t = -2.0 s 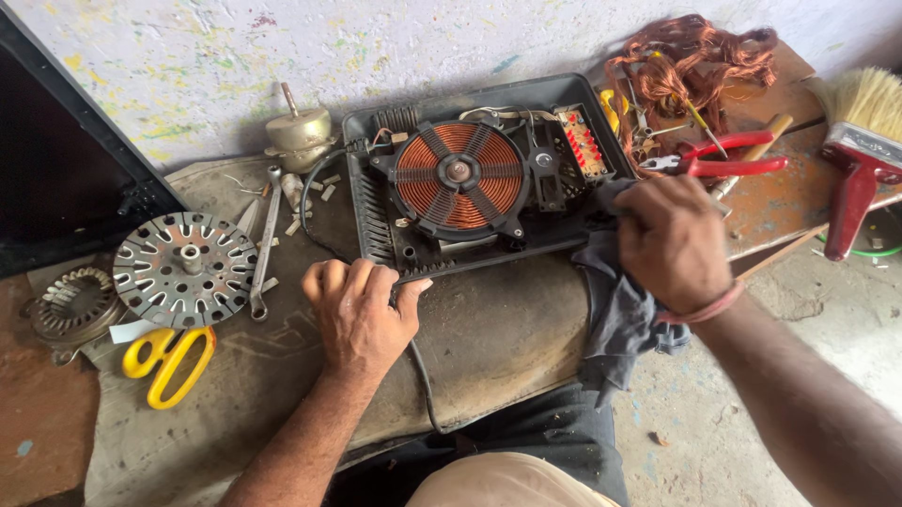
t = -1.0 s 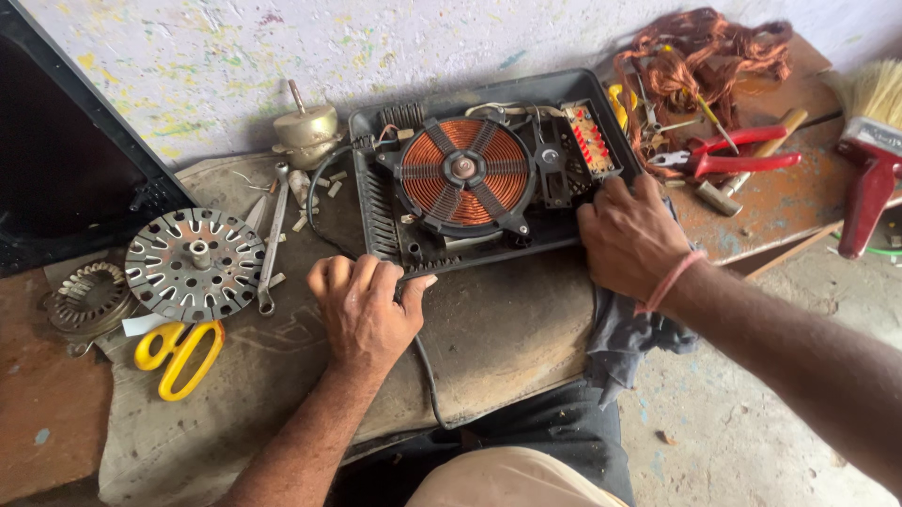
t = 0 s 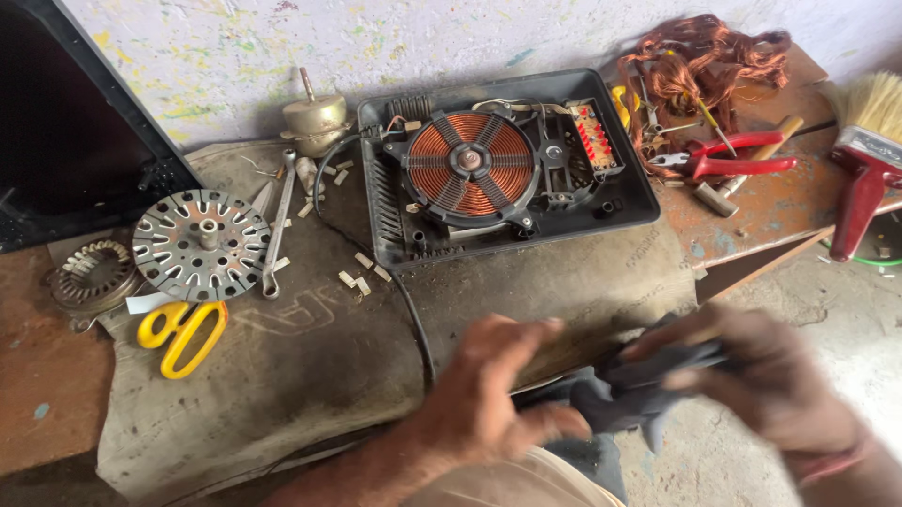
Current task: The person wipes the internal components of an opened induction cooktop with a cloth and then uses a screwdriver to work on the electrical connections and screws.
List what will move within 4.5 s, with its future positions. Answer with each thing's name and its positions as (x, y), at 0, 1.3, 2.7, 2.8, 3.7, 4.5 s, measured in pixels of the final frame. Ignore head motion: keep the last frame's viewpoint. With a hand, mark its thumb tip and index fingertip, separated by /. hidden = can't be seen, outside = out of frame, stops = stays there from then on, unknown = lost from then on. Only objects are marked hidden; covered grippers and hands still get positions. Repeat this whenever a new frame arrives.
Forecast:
blue-grey cloth: (627, 387) (494, 371) (344, 327) (349, 325) (313, 264) (355, 248)
left hand: (579, 427)/(551, 331) (478, 420)/(489, 388) (374, 283)/(368, 267) (369, 267)/(369, 264) (311, 239)/(303, 212) (337, 240)/(344, 201)
right hand: (671, 383)/(665, 355) (567, 298)/(562, 263) (530, 251)/(524, 238) stops

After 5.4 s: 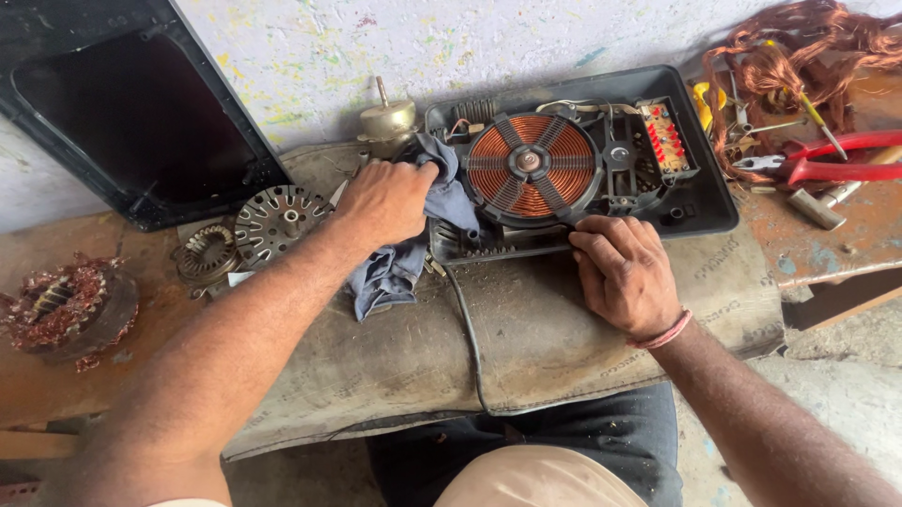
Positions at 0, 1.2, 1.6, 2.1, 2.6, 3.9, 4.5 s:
blue-grey cloth: (406, 242) (384, 257) (409, 254) (398, 241) (402, 235) (475, 394) (624, 381)
left hand: (408, 202)/(419, 182) (408, 198)/(372, 210) (437, 224)/(446, 208) (429, 177)/(460, 143) (416, 181)/(455, 161) (451, 389)/(493, 347) (544, 395)/(525, 374)
right hand: (583, 255)/(576, 239) (582, 251)/(576, 237) (584, 251)/(577, 237) (587, 251)/(580, 237) (591, 251)/(583, 236) (525, 408)/(504, 367) (633, 277)/(641, 243)

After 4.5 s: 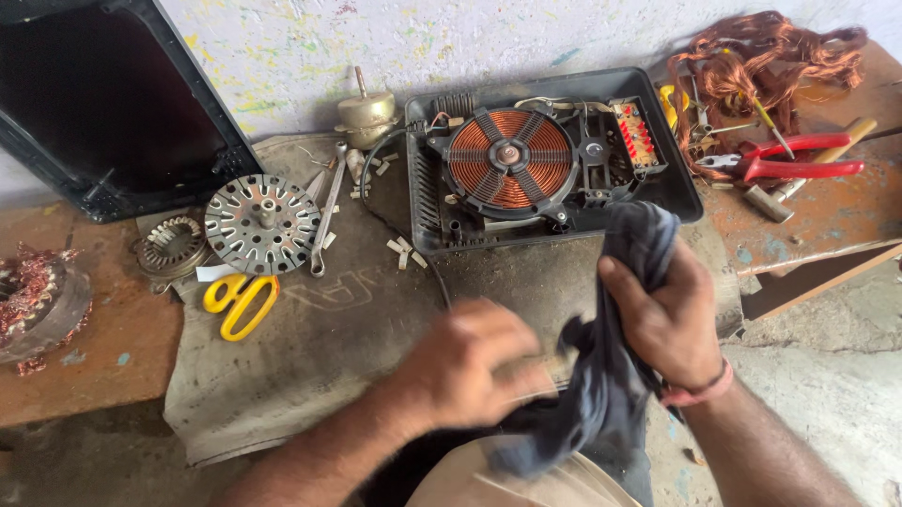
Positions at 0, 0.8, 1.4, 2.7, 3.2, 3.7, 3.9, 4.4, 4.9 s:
blue-grey cloth: (606, 359) (598, 317) (604, 317) (622, 297) (623, 300) (617, 307) (617, 311) (619, 314) (625, 315)
left hand: (529, 378)/(510, 358) (427, 239)/(415, 221) (428, 235)/(419, 222) (431, 238)/(423, 224) (429, 236)/(419, 224) (428, 237)/(417, 224) (427, 237)/(417, 226) (428, 238)/(421, 239) (432, 238)/(425, 239)
right hand: (613, 260)/(619, 229) (590, 207)/(592, 193) (575, 231)/(563, 214) (596, 196)/(595, 184) (600, 207)/(564, 196) (593, 218)/(570, 197) (596, 225)/(563, 203) (588, 216)/(576, 195) (603, 209)/(594, 184)

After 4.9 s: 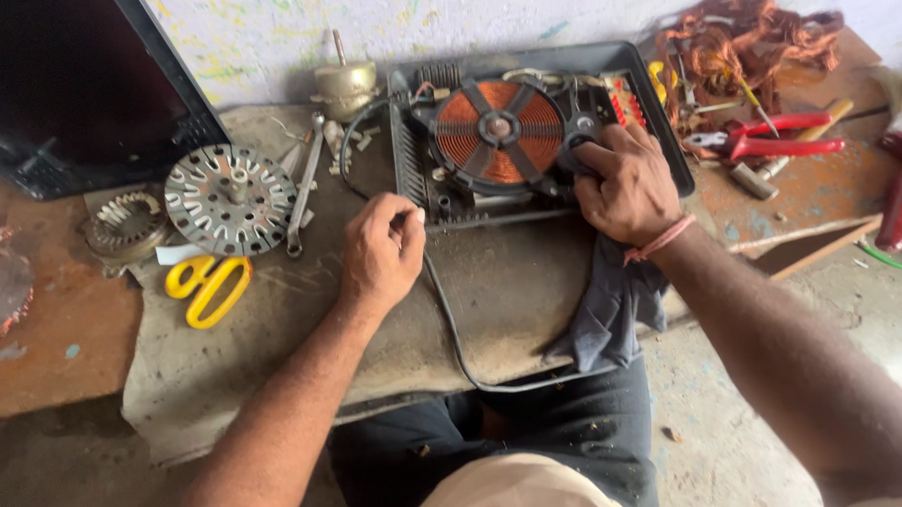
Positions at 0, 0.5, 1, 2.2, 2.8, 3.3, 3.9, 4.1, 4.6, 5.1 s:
blue-grey cloth: (613, 286) (608, 279) (607, 271) (605, 274) (604, 248) (604, 278) (607, 291) (602, 292) (599, 291) (596, 260)
right hand: (588, 180)/(579, 156) (569, 177)/(560, 163) (575, 161)/(582, 158) (558, 174)/(557, 158) (586, 166)/(579, 150) (545, 193)/(555, 180) (547, 208)/(566, 188) (538, 214)/(567, 196) (540, 221)/(555, 193) (593, 187)/(601, 160)

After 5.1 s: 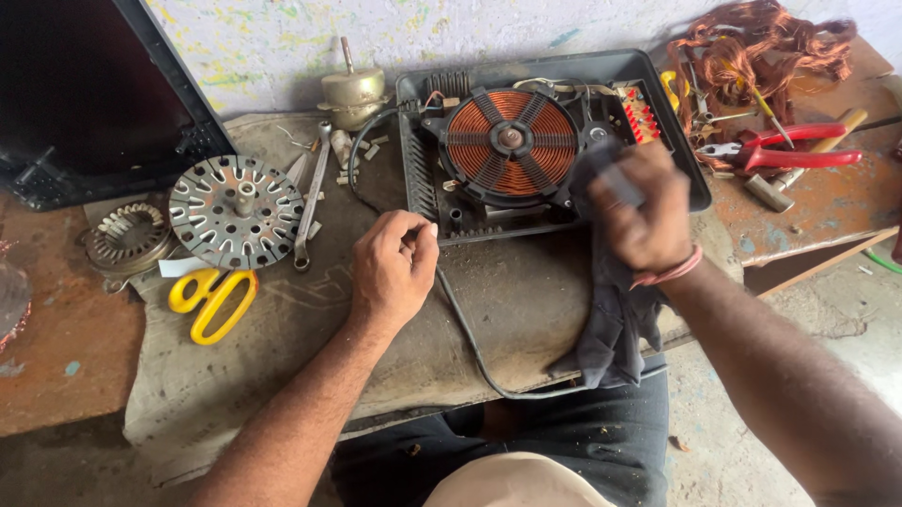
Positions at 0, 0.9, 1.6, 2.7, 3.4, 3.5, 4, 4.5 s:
blue-grey cloth: (615, 282) (601, 300) (610, 304) (591, 367) (536, 355) (533, 358) (490, 321) (488, 301)
left hand: (430, 229)/(423, 232) (426, 228)/(419, 231) (428, 229)/(421, 232) (543, 397)/(529, 370) (556, 320)/(553, 268) (523, 265)/(521, 212) (563, 199)/(554, 192) (580, 179)/(567, 153)
right hand: (615, 206)/(623, 176) (572, 256)/(572, 230) (578, 225)/(574, 215) (688, 305)/(649, 318) (549, 291)/(535, 294) (531, 307)/(529, 296) (641, 209)/(646, 203) (638, 213)/(640, 209)

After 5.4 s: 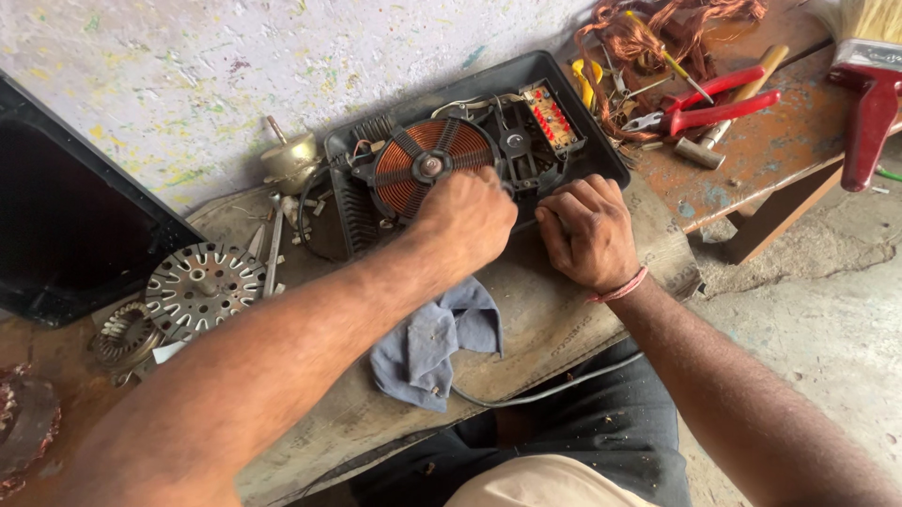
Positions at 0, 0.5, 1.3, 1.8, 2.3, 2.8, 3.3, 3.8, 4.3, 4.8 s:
blue-grey cloth: (437, 327) (426, 272) (432, 231) (430, 226) (435, 230) (438, 233) (432, 235) stops
left hand: (488, 223)/(469, 207) (456, 138)/(467, 132) (452, 121)/(465, 117) (445, 128)/(479, 116) (460, 127)/(483, 120) (461, 129)/(475, 126) (462, 142)/(494, 135) (473, 154)/(509, 135) (459, 137)/(484, 121) (462, 140)/(494, 120)

